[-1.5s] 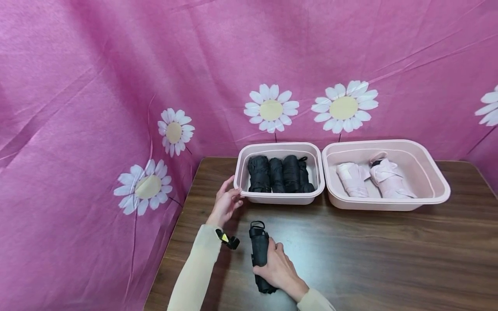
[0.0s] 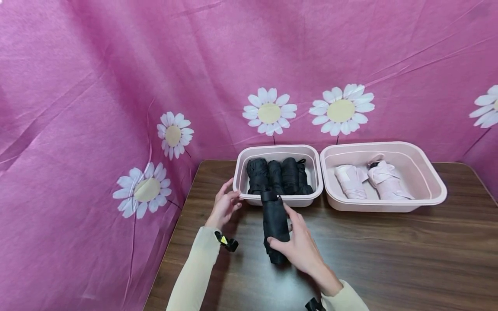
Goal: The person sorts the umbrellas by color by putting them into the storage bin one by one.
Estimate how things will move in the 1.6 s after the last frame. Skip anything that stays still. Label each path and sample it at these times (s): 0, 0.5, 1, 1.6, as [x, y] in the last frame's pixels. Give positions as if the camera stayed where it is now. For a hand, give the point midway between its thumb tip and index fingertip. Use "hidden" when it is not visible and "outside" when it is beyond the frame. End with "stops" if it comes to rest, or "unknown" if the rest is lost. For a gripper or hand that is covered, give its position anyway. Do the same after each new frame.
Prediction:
black folded umbrella: [275, 228] [289, 208] [302, 189] [312, 172]
right hand: [282, 222] [299, 205] [311, 186] [323, 171]

